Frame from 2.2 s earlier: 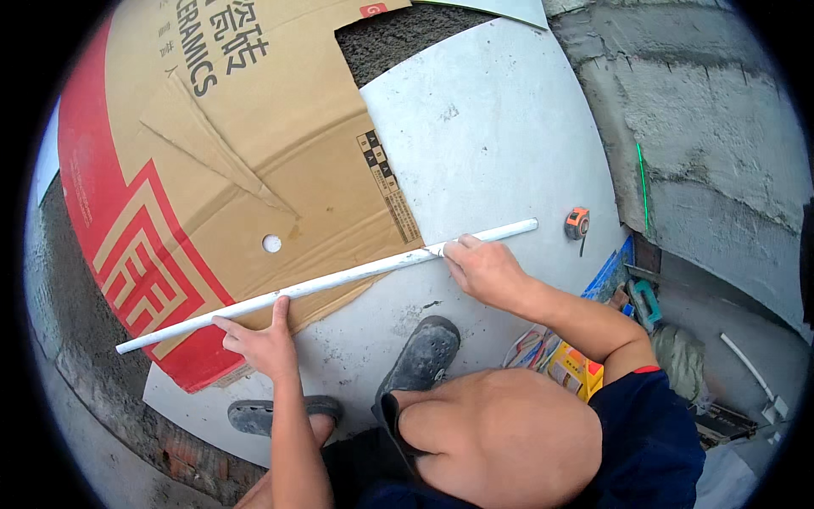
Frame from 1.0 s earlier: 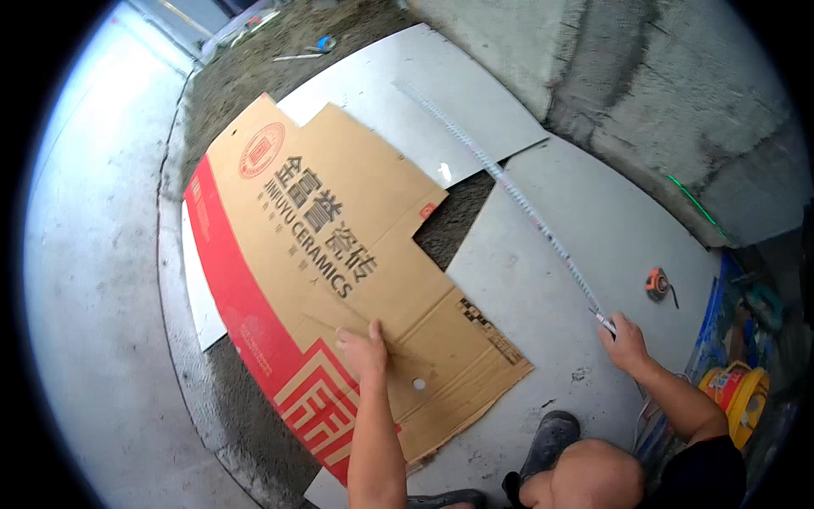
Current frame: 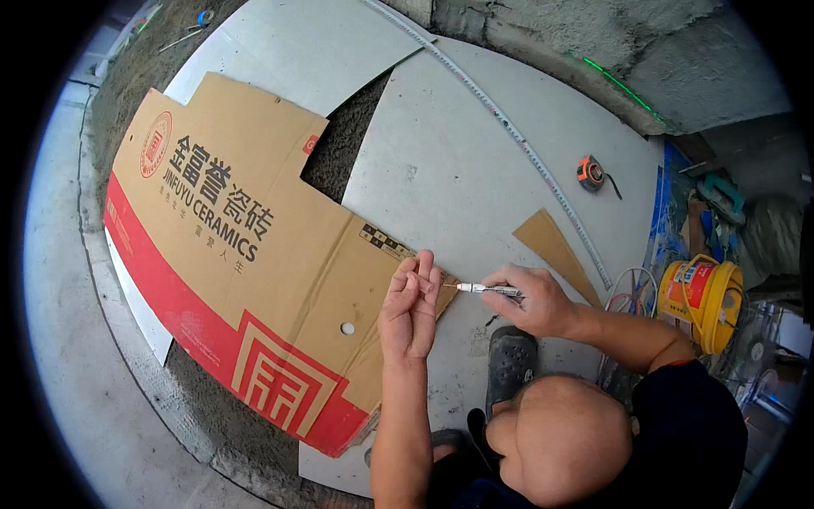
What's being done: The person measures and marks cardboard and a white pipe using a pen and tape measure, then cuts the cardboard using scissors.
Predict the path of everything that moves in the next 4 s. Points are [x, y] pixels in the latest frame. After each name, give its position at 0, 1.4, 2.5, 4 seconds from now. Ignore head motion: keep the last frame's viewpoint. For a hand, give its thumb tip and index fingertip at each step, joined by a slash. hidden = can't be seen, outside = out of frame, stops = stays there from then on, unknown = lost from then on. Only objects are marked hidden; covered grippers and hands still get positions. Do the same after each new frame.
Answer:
large printed cardboard sheet: [252, 265] [248, 264] [236, 245] [323, 242]
white and red marker pen: [481, 289] [492, 347] stops
left hand: [411, 277]/[415, 259] [272, 400]/[277, 411] [289, 423]/[292, 429] [333, 375]/[339, 370]
right hand: [488, 298]/[490, 285] [458, 289]/[468, 276] [412, 341]/[429, 319] [404, 481]/[412, 467]

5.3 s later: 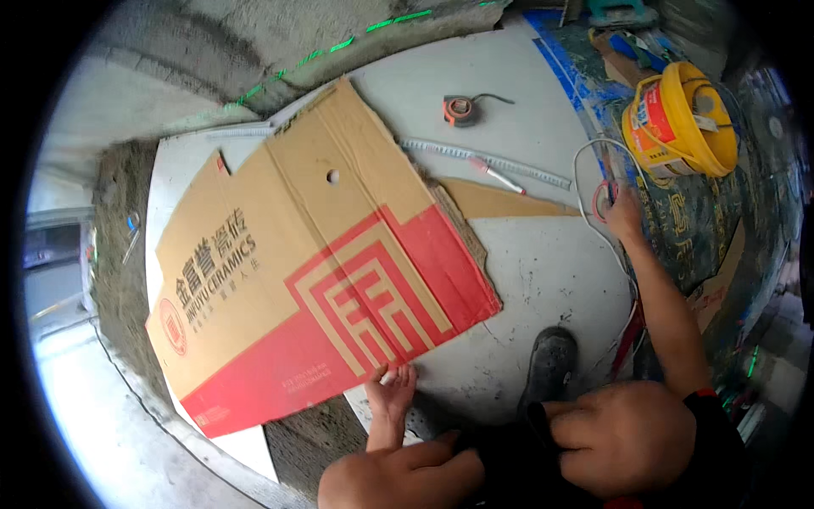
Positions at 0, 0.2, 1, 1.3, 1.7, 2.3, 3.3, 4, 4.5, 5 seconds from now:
large printed cardboard sheet: [293, 261] [287, 267] [301, 279] [305, 275] [313, 279] [313, 283] [314, 282] [311, 277] stops
red-handled scissors: [607, 191] [613, 193] [494, 293] [540, 308] [515, 351] [507, 350] [506, 344] [499, 338] [489, 339] [488, 332]
left hand: [380, 368]/[392, 367] [383, 367]/[394, 362] [441, 347]/[458, 338] [464, 329]/[473, 322] [470, 326]/[478, 316] [471, 326]/[483, 318] [472, 327]/[485, 320] [476, 328]/[485, 319] stops
right hand: [594, 202]/[613, 179] [614, 198]/[620, 183] [484, 301]/[483, 276] [540, 313]/[534, 295] [519, 368]/[515, 344] [513, 362]/[511, 341] [511, 361]/[518, 343] [500, 352]/[507, 334] [490, 354]/[500, 333] [488, 343]/[506, 342]

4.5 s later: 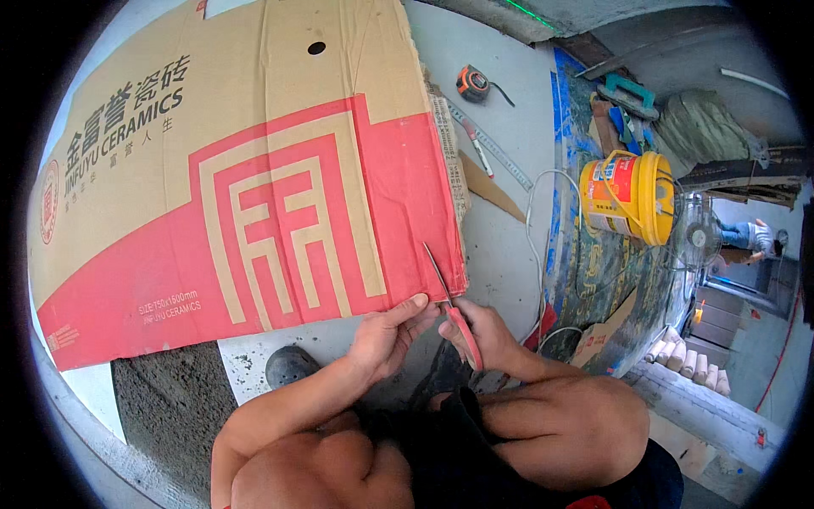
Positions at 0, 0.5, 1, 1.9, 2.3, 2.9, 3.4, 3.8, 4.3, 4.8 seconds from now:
large printed cardboard sheet: [235, 168] [235, 163] [236, 161] [232, 158] [242, 154] [241, 147] [241, 148] [234, 137] [233, 142] [217, 143]
red-handled scissors: [453, 308] [453, 300] [453, 300] [448, 286] [444, 282] [434, 273] [439, 271] [441, 272] [445, 282] [530, 348]
left hand: [417, 297]/[425, 291] [421, 299]/[426, 290] [421, 302]/[430, 292] [395, 294]/[413, 296] [395, 297]/[413, 296] [395, 297]/[412, 299] [396, 298]/[415, 299] [418, 354]/[411, 361] [396, 322]/[398, 305] [401, 312]/[399, 296]
right hand: [438, 326]/[437, 308] [439, 314]/[441, 319] [437, 316]/[443, 320] [435, 294]/[443, 317] [431, 291]/[440, 309] [425, 285]/[418, 284] [425, 279]/[425, 291] [439, 284]/[431, 292] [440, 306]/[436, 318] [560, 383]/[526, 386]

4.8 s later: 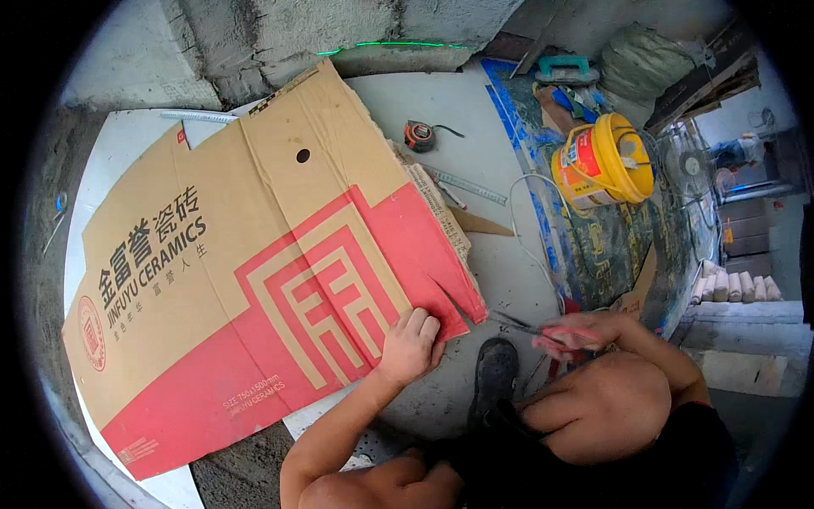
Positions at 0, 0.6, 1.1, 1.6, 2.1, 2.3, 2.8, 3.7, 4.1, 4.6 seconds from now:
large printed cardboard sheet: [254, 261] [243, 261] [244, 261] [243, 265] stops
red-handled scissors: [539, 333] [471, 296] [461, 289] [456, 290] [449, 283] [450, 282] [448, 283] [426, 263] [424, 262] [417, 253]
left hand: [439, 342]/[433, 330] [452, 337]/[445, 329] [459, 341]/[452, 335] [457, 342]/[451, 334] [458, 344]/[452, 338] [458, 344]/[451, 338] [456, 345]/[450, 339] [458, 353]/[451, 348] [456, 355]/[450, 350] [457, 360]/[449, 354]
right hand: [570, 351]/[550, 364] [461, 292]/[486, 326] [449, 296]/[466, 309] [442, 297]/[467, 312] [437, 294]/[464, 306] [436, 294]/[464, 304] [432, 296]/[463, 307] [405, 269]/[436, 289] [404, 274]/[442, 287] [396, 263]/[436, 279]

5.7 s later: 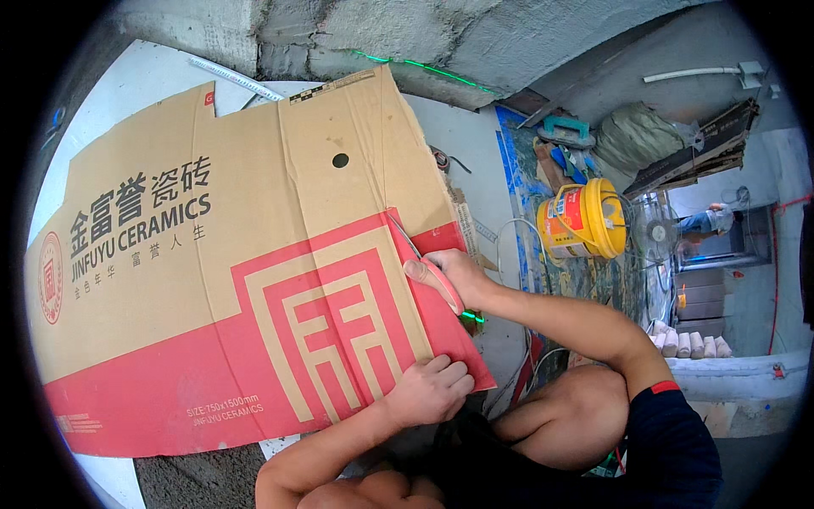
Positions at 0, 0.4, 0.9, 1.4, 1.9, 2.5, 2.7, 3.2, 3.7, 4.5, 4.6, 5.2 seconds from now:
large printed cardboard sheet: [244, 255] [243, 251] [246, 250] [227, 260] [196, 257] [197, 257] [171, 259] [120, 280] [133, 318] [151, 349] [149, 349] [157, 359]
red-handled scissors: [424, 261] [420, 258] [427, 266] [468, 174] [415, 164] [446, 186] [419, 237] [320, 373] [384, 395] [396, 369] [387, 361] [356, 384]
left hand: [460, 394]/[458, 387] [460, 395]/[458, 388] [459, 394]/[454, 388] [434, 428]/[432, 417] [386, 445]/[384, 430] [238, 430]/[226, 417] [179, 430]/[172, 422] [281, 457]/[297, 446] [247, 448]/[238, 440] [311, 412]/[307, 407] [311, 413]/[307, 407] [322, 407]/[316, 400]
right hand: [405, 265]/[428, 287] [399, 265]/[426, 282] [411, 272]/[434, 290] [447, 181]/[453, 175] [401, 175]/[392, 164] [431, 181]/[434, 174] [403, 239]/[396, 229] [294, 389]/[296, 379] [385, 416]/[376, 397] [398, 385]/[405, 375] [395, 378]/[401, 369] [361, 400]/[367, 389]

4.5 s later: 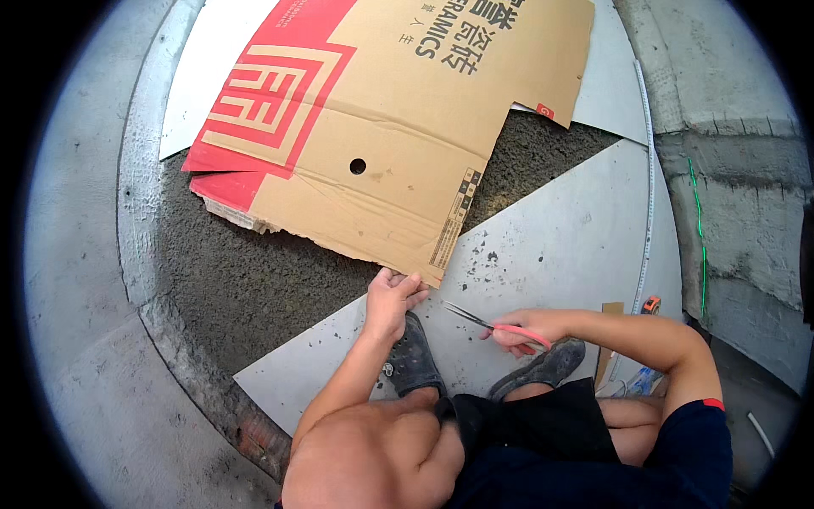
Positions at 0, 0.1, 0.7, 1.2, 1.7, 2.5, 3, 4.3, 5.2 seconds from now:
red-handled scissors: [499, 327] [500, 316] [473, 300] [473, 299] [471, 301] [464, 295] [456, 286] [456, 267] [437, 267]
left hand: [415, 273]/[413, 268] [417, 274]/[414, 267] [437, 280]/[432, 272] [437, 281]/[431, 271] [430, 277]/[430, 274] [415, 267]/[427, 266] [397, 255]/[412, 256] [397, 257]/[416, 263] [398, 257]/[418, 264]
right hand: [494, 335]/[488, 339] [497, 329]/[491, 332] [469, 311]/[465, 313] [468, 310]/[466, 316] [466, 314]/[466, 315] [457, 310]/[461, 314] [449, 299]/[452, 305] [444, 257]/[474, 299] [428, 274]/[451, 293]

